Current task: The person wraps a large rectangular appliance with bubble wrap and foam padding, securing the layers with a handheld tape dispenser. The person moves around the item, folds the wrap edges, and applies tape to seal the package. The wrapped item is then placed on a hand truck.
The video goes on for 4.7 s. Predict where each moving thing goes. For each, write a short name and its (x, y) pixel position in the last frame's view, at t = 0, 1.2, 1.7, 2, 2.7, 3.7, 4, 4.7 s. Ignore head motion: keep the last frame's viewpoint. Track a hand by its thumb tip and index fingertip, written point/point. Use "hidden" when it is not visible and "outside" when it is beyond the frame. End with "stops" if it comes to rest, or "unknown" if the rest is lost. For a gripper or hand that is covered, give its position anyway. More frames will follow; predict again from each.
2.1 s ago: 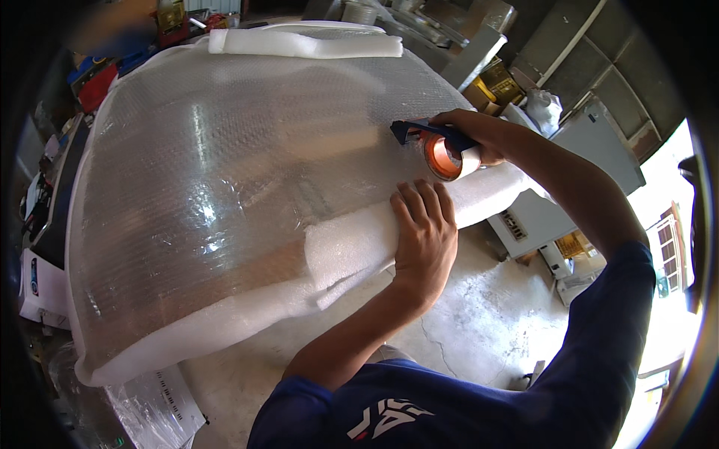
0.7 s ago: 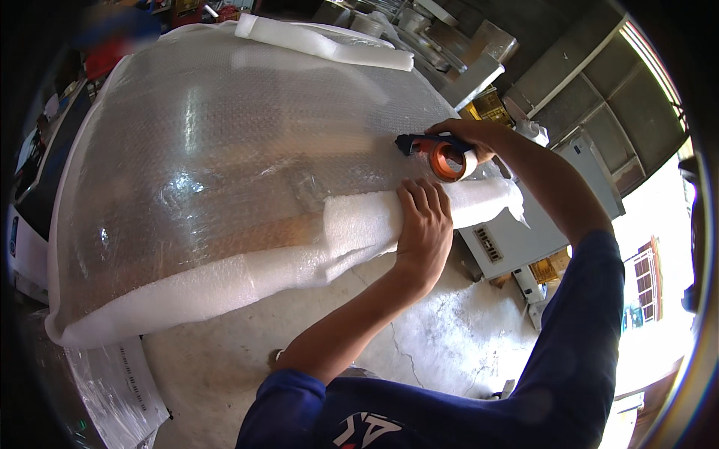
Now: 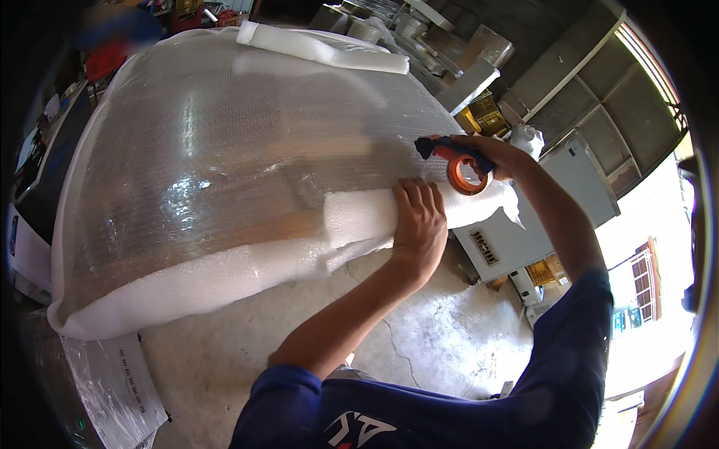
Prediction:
blue and orange tape dispenser: (461, 163) (456, 181) (455, 168) (454, 167) (447, 161) (442, 165) (447, 167) (464, 199)
long white foam strip: (454, 207) (496, 208) (496, 208) (496, 208) (496, 208) (447, 211) (459, 207) (424, 207)
left hand: (436, 216)/(425, 181) (461, 129)/(462, 135) (444, 119)/(445, 121) (397, 102)/(400, 107) (379, 134)/(373, 108) (410, 225)/(402, 188) (400, 230)/(404, 184) (411, 222)/(402, 183)
right hand: (451, 134)/(457, 150) (483, 171)/(452, 177) (478, 178)/(449, 163) (469, 183)/(457, 173) (455, 176)/(446, 178) (460, 155)/(441, 164) (463, 152)/(447, 161) (481, 188)/(461, 198)

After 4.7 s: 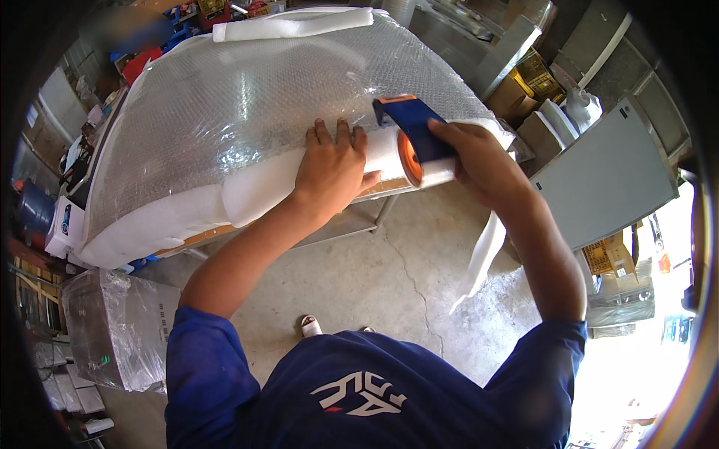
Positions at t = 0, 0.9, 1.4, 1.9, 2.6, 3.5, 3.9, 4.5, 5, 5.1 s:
blue and orange tape dispenser: (417, 137) (407, 157) (392, 151) (390, 154) (375, 196) (378, 204) (379, 258) (501, 274) (398, 161) (385, 170)
long white foam strip: (388, 155) (460, 147) (458, 144) (475, 148) (455, 146) (487, 154) (487, 154) (487, 154) (492, 158) (516, 150)
left hand: (371, 172)/(351, 130) (356, 179)/(381, 96) (340, 104)/(341, 92) (344, 187)/(330, 125) (347, 176)/(347, 122) (384, 198)/(388, 197) (315, 184)/(317, 179) (311, 243)/(317, 225) (469, 232)/(448, 206) (496, 221)/(462, 200)
right hand: (432, 120)/(420, 139) (416, 160)/(416, 177) (391, 161)/(387, 169) (396, 169)/(392, 161) (372, 204)/(366, 202) (379, 189)/(365, 192) (384, 241)/(369, 252) (496, 275)/(502, 276) (397, 166)/(391, 159) (386, 175)/(382, 169)

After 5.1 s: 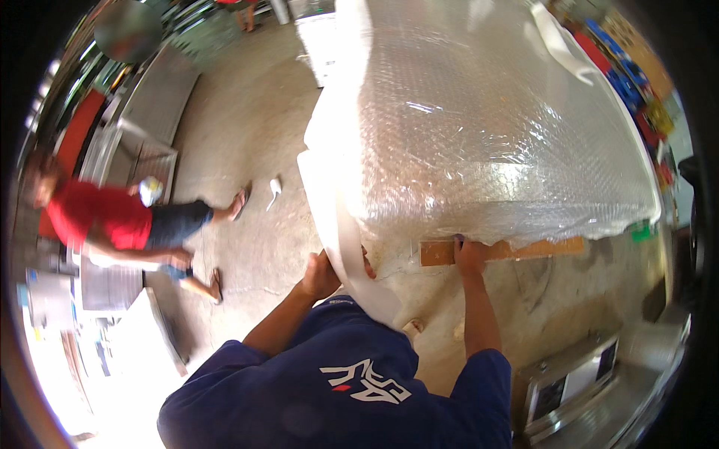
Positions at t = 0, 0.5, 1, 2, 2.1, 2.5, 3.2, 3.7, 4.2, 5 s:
blue and orange tape dispenser: (460, 240) (463, 233) (463, 233) (463, 233) (458, 227) (447, 263) (518, 100) (590, 137) (561, 184) (563, 177)
long white foam strip: (326, 180) (347, 236) (400, 195) (520, 190) (507, 185) (396, 187) (395, 194) (399, 193) (375, 176) (375, 176)
left hand: (301, 255)/(363, 252) (370, 278)/(411, 260) (471, 286)/(463, 251) (487, 205)/(507, 156) (480, 206)/(495, 158) (490, 206)/(506, 161) (514, 206)/(523, 165) (542, 188)/(537, 153) (524, 113)/(534, 145) (551, 165)/(545, 141)
right hand: (454, 242)/(463, 241) (510, 339)/(476, 319) (569, 310)/(577, 273) (472, 243)/(482, 230) (436, 242)/(448, 230) (452, 271)/(456, 258) (517, 72)/(508, 89) (608, 125)/(598, 152) (599, 184)/(566, 198) (603, 172)/(574, 213)

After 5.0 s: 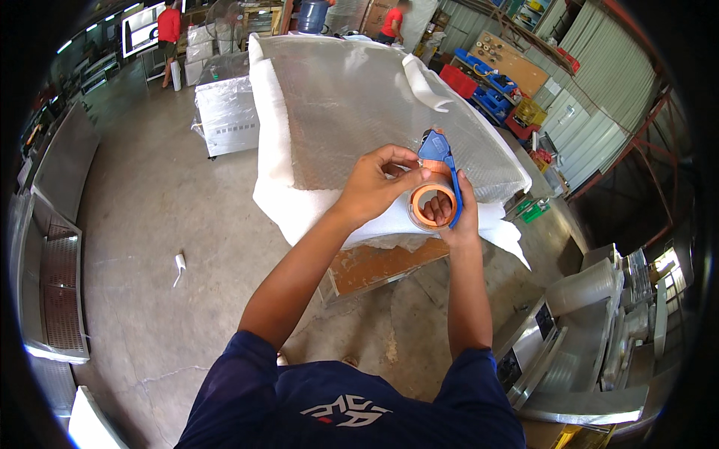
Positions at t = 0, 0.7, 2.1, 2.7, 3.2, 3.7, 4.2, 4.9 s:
blue and orange tape dispenser: (436, 183) (436, 185) (412, 137) (416, 149) (444, 166) (449, 247) (382, 262) (374, 260)
long white foam strip: (301, 211) (301, 211) (321, 222) (328, 229) (319, 221) (297, 207) (339, 206) (345, 181)
left hand: (423, 175)/(416, 162) (393, 158)/(392, 157) (414, 222)/(415, 206) (424, 202)/(429, 159) (425, 202)/(397, 124) (400, 217)/(390, 156) (414, 184)/(376, 140) (378, 247)/(407, 221)
right hand: (464, 169)/(449, 202) (463, 171)/(450, 197) (413, 113)/(407, 124) (405, 132)/(405, 149) (426, 143)/(423, 164) (462, 237)/(454, 257) (390, 257)/(381, 263) (376, 252)/(385, 263)

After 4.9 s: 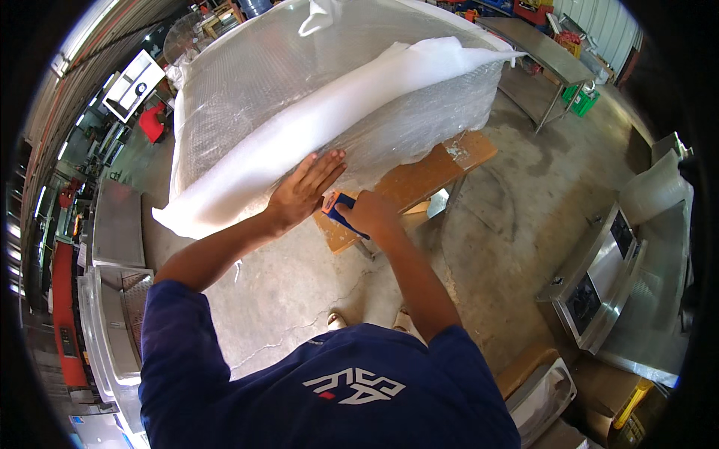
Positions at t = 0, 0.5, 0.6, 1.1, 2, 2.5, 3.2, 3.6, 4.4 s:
blue and orange tape dispenser: (345, 212) (350, 223) (346, 212) (411, 272) (489, 149) (370, 31) (372, 32) (401, 42) (461, 146)
long white foam strip: (270, 152) (270, 152) (270, 152) (270, 152) (282, 154) (271, 164) (265, 190) (267, 186) (270, 176)
left hand: (327, 202)/(343, 163) (333, 204)/(335, 169) (333, 196)/(334, 168) (324, 208)/(333, 178) (393, 109)/(370, 75) (405, 103)/(398, 72) (419, 104)/(406, 78) (418, 102)/(403, 75) (404, 106)/(383, 75)
right hand: (335, 206)/(361, 211) (342, 217)/(362, 225) (339, 209)/(357, 211) (403, 271)/(415, 265) (494, 144)/(485, 146) (365, 18)/(373, 33) (370, 31)/(381, 45) (393, 39)/(404, 54) (468, 149)/(469, 166)

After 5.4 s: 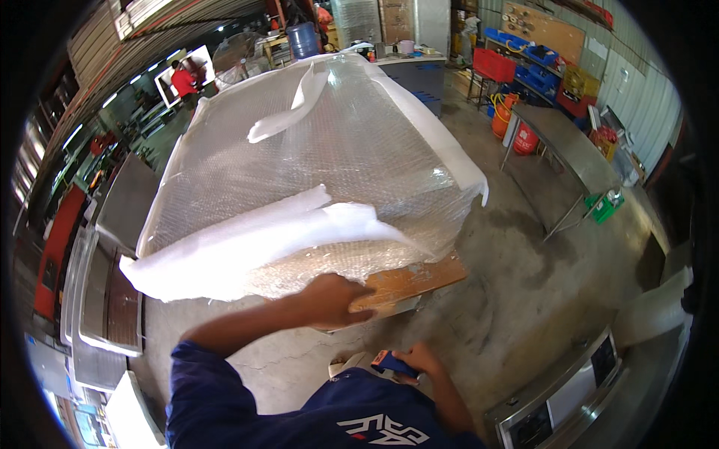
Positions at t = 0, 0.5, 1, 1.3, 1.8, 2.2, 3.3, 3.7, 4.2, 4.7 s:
blue and orange tape dispenser: (395, 365) (471, 298) (425, 278) (419, 278) (424, 274) stops
white foam strip: (294, 110) (301, 94) (271, 68) (392, 116) (414, 189) (385, 213) (387, 206) (376, 207) (394, 199) (422, 196)
left hand: (362, 309)/(364, 283) (274, 138)/(267, 112) (255, 134)/(229, 118) (282, 208)/(297, 137) (299, 242)/(334, 210) (274, 253)/(299, 236) (316, 252)/(320, 211) (335, 215)/(301, 199) (391, 226)/(380, 180) (414, 225)/(413, 176)
right hand: (390, 355)/(407, 361) (470, 288)/(480, 297) (428, 285)/(428, 275) (426, 276)/(424, 267) (517, 181)/(478, 160) (499, 163)/(476, 163) (423, 217)/(426, 175) (406, 221)/(404, 175) (407, 215)/(409, 171) (442, 207)/(450, 166)

